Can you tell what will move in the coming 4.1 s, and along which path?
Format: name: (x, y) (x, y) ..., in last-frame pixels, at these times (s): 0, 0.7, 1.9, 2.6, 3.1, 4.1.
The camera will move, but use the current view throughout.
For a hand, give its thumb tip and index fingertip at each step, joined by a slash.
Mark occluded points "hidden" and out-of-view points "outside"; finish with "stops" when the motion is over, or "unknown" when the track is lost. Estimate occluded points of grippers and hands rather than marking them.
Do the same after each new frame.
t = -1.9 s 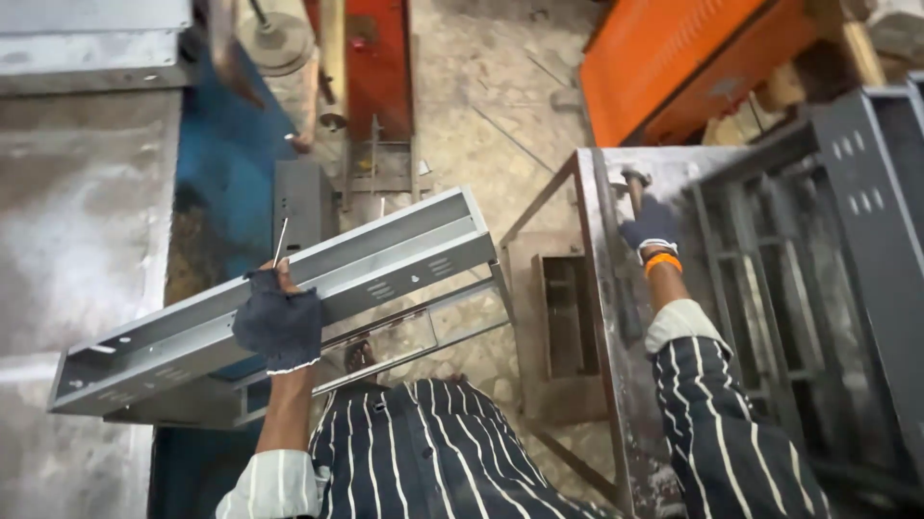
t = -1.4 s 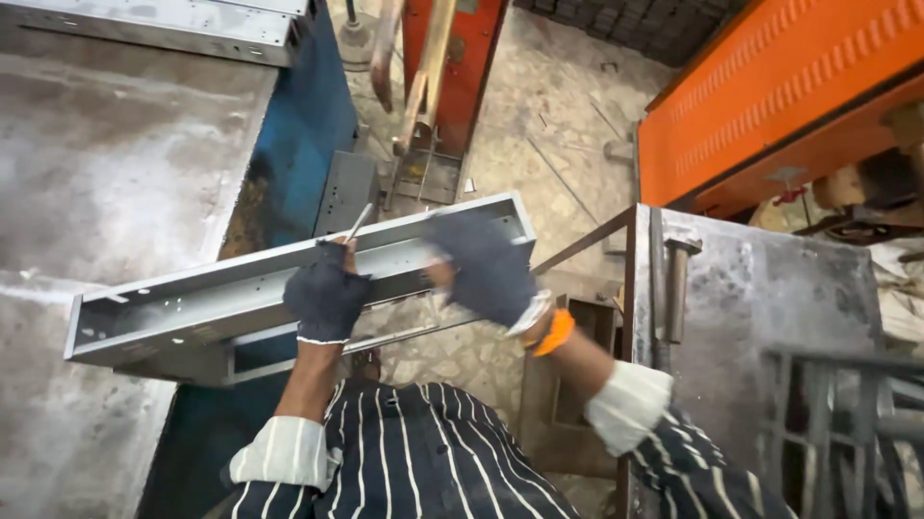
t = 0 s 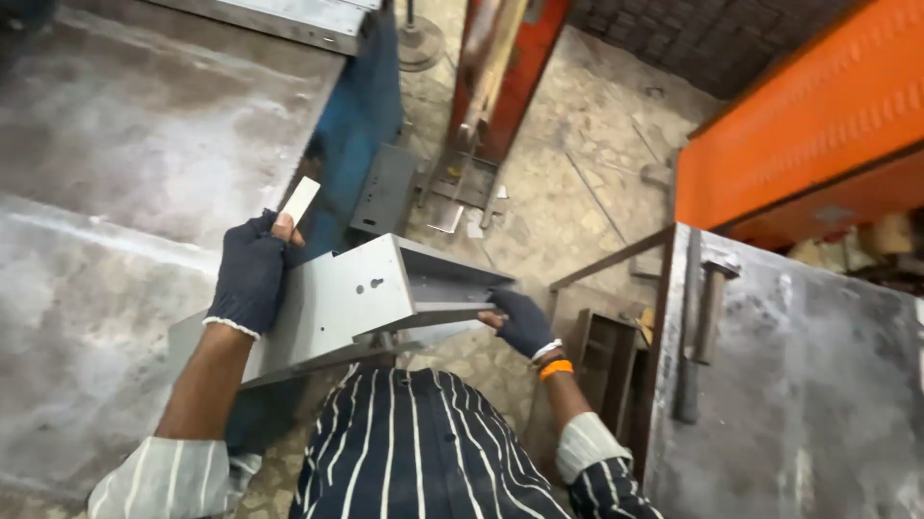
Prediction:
grey sheet-metal frame with vents: (339, 310) (337, 288) (400, 174) (389, 175) (389, 167) (394, 163)
small flat metal strip: (299, 203) (337, 179) (390, 70) (391, 160) (505, 131) (501, 101)
left hand: (292, 218)/(302, 246) (331, 192)/(337, 224) (378, 81)/(383, 111) (375, 168)/(390, 113) (418, 122)/(422, 90) (420, 124)/(423, 99)
right hand: (481, 318)/(493, 297) (460, 252)/(458, 235) (447, 167)/(494, 107) (400, 168)/(426, 138) (518, 144)/(518, 131) (470, 132)/(495, 91)

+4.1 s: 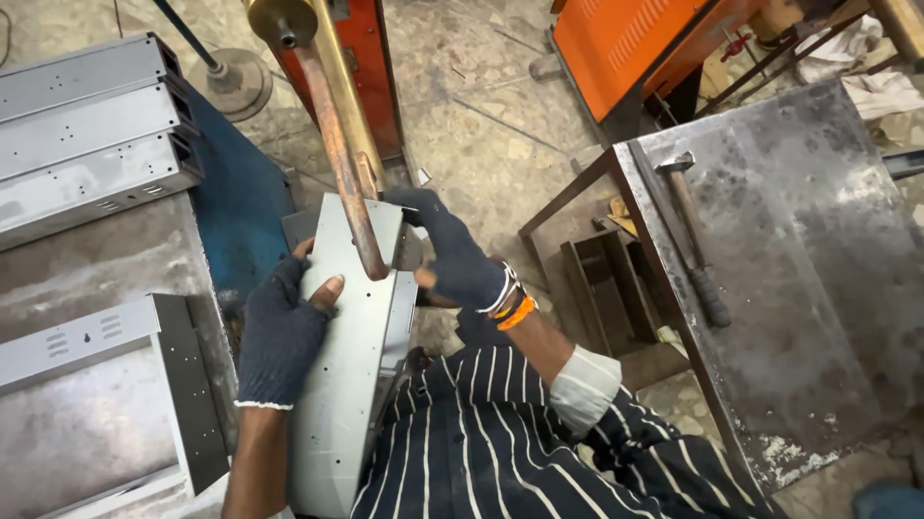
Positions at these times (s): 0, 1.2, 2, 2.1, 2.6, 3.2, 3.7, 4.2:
grey sheet-metal frame with vents: (346, 346) (332, 364) (337, 362) (339, 363) (335, 371) (329, 370) (340, 348) (294, 346)
small flat metal strip: (407, 211) hidden (407, 238) (410, 240) (403, 238) hidden hidden hidden
left hand: (338, 281)/(317, 244) (320, 300)/(308, 269) (323, 300)/(305, 267) (323, 302)/(305, 272) (324, 304)/(308, 270) (321, 304)/(310, 271) (325, 280)/(316, 250) (297, 268)/(256, 246)
right hand: (402, 268)/(392, 200) (368, 292)/(385, 230) (401, 247)/(389, 228) (402, 250)/(390, 230) (397, 259)/(388, 228) (378, 301)/(392, 236) (380, 274)/(398, 211) (373, 303)/(389, 239)

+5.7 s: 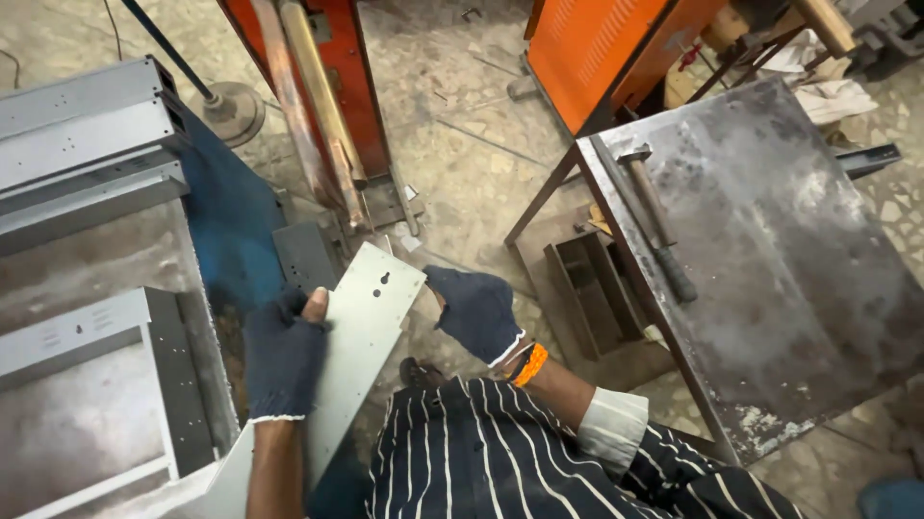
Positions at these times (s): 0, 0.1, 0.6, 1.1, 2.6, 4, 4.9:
grey sheet-metal frame with vents: (339, 368) (363, 381) (444, 452) (508, 436) (859, 227) (914, 151) (915, 159)
small flat metal strip: hidden hidden (487, 336) (549, 344) (571, 190) (607, 205) (630, 183)
left hand: (321, 292)/(319, 311) (346, 300)/(332, 324) (484, 344)/(452, 310) (549, 360)/(533, 373) (581, 203)/(581, 205) (618, 217)/(614, 222) (639, 199)/(635, 203)
right hand: (432, 295)/(422, 271) (459, 312)/(452, 284) (520, 343)/(517, 330) (589, 397)/(586, 367) (828, 180)/(864, 163) (919, 147)/outside (904, 151)/(918, 133)

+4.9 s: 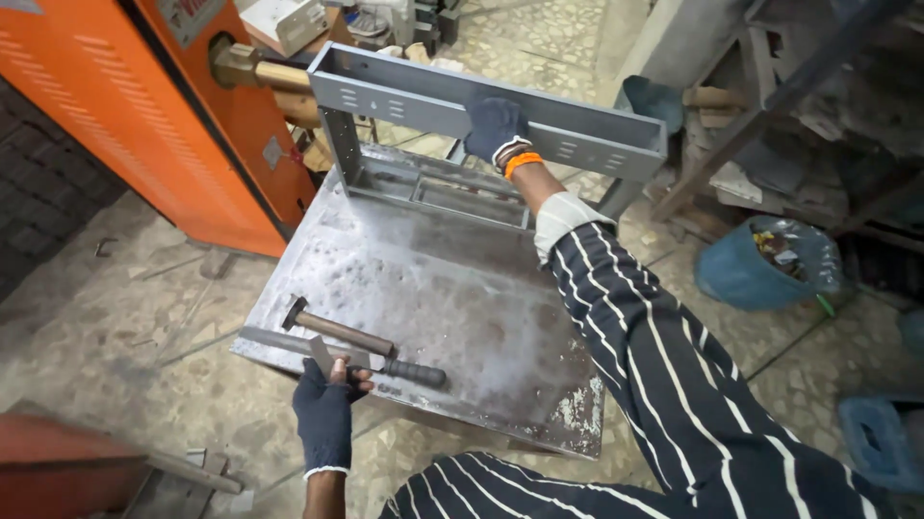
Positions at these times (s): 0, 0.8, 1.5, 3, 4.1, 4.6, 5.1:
grey sheet-metal frame with vents: (476, 151) (421, 165) stops
small flat metal strip: (321, 356) (205, 518) outside hidden outside outside outside
left hand: (340, 361)/(345, 360) outside/(228, 509) outside outside outside outside outside
right hand: (475, 135)/(469, 116) (256, 418)/(227, 385) outside outside outside outside outside

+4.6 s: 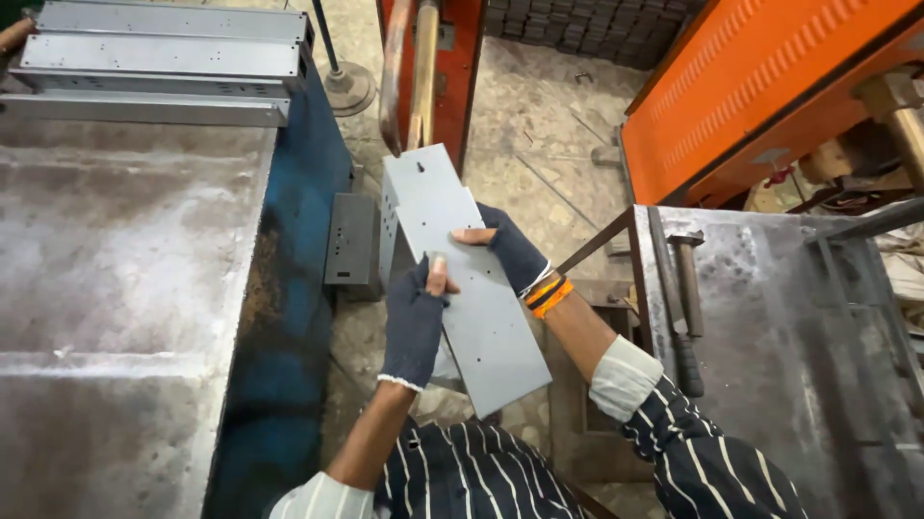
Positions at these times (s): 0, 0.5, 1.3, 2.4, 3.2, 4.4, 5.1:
small flat metal strip: (436, 265) (459, 272) (382, 165) hidden hidden (393, 165) (395, 166)
grey sheet-metal frame with vents: (465, 285) (436, 249) (392, 213) (398, 200) (397, 195) (433, 210) (431, 212)
left hand: (440, 263)/(450, 290) (461, 268)/(455, 308) (368, 178)/(374, 173) (418, 163)/(414, 147) (418, 164)/(401, 114) (408, 165)/(406, 144) (409, 166)/(408, 147)
right hand: (457, 236)/(441, 219) (463, 227)/(489, 180) (411, 252)/(462, 175) (416, 246)/(456, 168) (421, 247)/(454, 166) (432, 242)/(455, 168) (428, 241)/(452, 169)

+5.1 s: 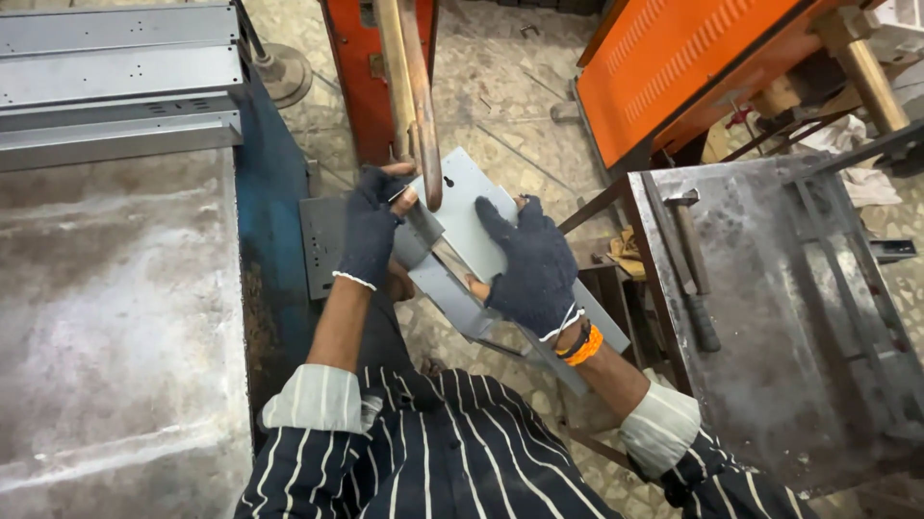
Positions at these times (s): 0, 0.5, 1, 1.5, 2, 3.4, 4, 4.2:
left hand: (414, 193)/(407, 170) (420, 194)/(407, 171) (425, 194)/(409, 177) (420, 194)/(418, 189) (459, 251)/(414, 186) (443, 215)/(409, 179) (443, 232)/(402, 186) (442, 236)/(404, 175)

